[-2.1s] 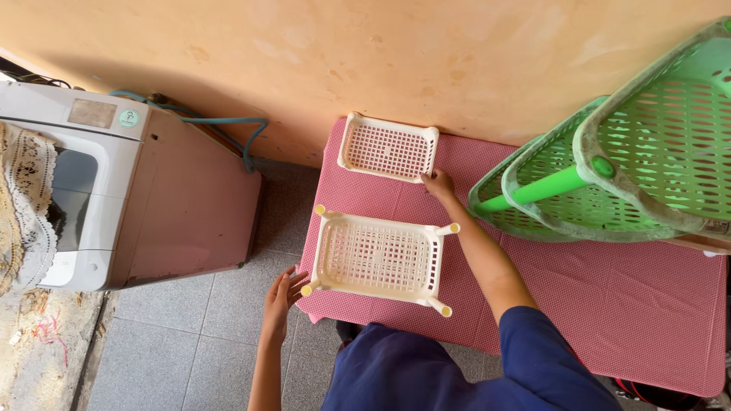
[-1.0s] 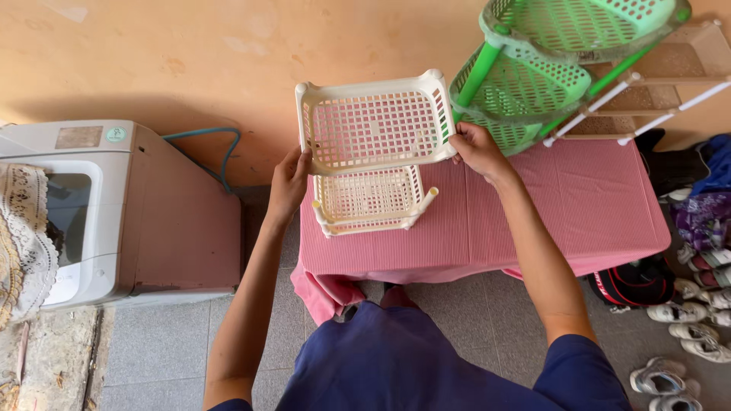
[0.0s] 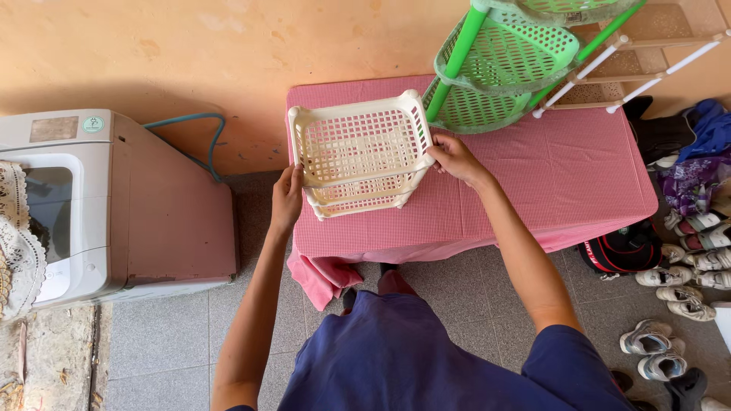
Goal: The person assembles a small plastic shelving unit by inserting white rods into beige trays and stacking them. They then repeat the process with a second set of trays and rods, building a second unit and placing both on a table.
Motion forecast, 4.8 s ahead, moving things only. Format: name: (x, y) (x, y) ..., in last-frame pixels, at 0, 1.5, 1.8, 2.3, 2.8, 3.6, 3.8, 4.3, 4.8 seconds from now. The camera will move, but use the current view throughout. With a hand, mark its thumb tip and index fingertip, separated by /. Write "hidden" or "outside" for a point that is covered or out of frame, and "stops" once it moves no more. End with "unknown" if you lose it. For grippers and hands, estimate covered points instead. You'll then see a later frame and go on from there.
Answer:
cream perforated plastic tray: (360, 142) (357, 142) (356, 142) (359, 144) (365, 117) (416, 113) (406, 114) (411, 125) (412, 124)
cream two-tier rack base with rods: (360, 193) (360, 193) (360, 193) (363, 197) (362, 190) (360, 198) (356, 197) (377, 212) (380, 212)
left hand: (297, 167)/(308, 169) (295, 173)/(313, 194) (294, 177)/(312, 195) (299, 180)/(316, 197) (291, 148)/(313, 175) (311, 97)/(331, 127) (333, 108)/(343, 162) (350, 140)/(342, 184) (355, 139)/(348, 181)
right hand: (425, 149)/(422, 153) (429, 156)/(414, 169) (429, 158)/(416, 169) (434, 161)/(420, 172) (452, 126)/(428, 138) (465, 87)/(447, 81) (464, 86)/(446, 76) (458, 78)/(439, 76) (456, 75)/(439, 75)

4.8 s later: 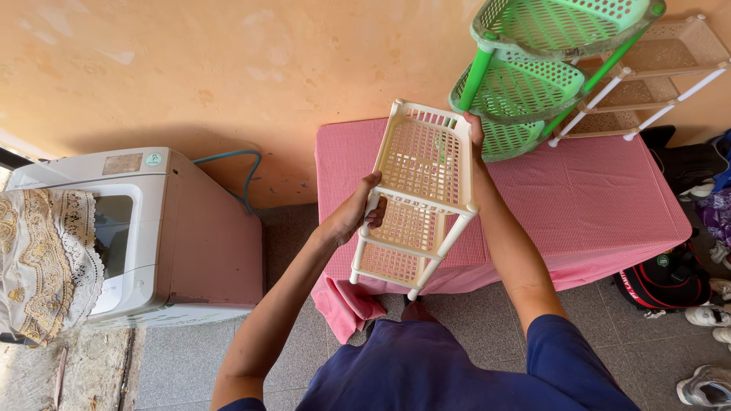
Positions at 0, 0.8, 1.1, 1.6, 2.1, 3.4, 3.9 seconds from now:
cream perforated plastic tray: (426, 158) (438, 216) (440, 225) (390, 174) (371, 152) (353, 84) (361, 72)
cream two-tier rack base with rods: (399, 240) (357, 200) (353, 197) (368, 234) (375, 210) (358, 134) (364, 127)
left hand: (374, 171)/(368, 208) (410, 217)/(383, 203) (423, 219)/(390, 209) (300, 158)/(317, 186) (292, 177)/(310, 196) (302, 107)/(312, 115) (299, 121)/(308, 124)
right hand: (468, 114)/(451, 114) (449, 145)/(441, 158) (442, 160)/(439, 172) (490, 135)/(480, 132) (455, 162)/(435, 165) (406, 88)/(395, 98) (423, 101)/(428, 92)

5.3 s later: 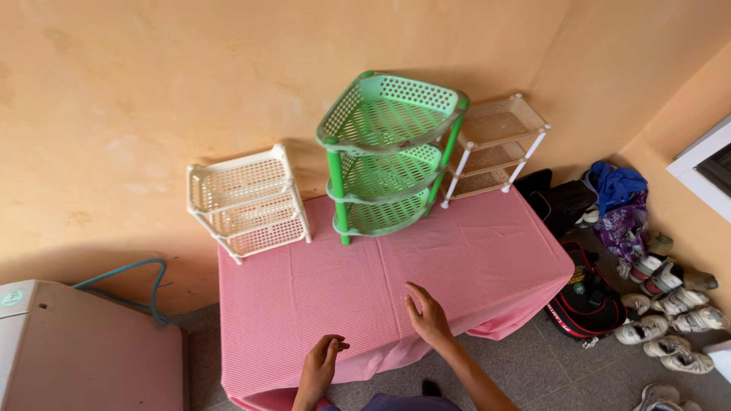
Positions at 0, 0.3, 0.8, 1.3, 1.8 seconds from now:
left hand: (336, 340)/(344, 338) (394, 322)/(399, 320) (411, 321)/(416, 319) (433, 317)/(435, 316) (427, 288)/(428, 285)
right hand: (406, 297)/(407, 282) (449, 282)/(446, 268) (459, 274)/(453, 263) (459, 287)/(453, 280) (474, 259)/(466, 248)

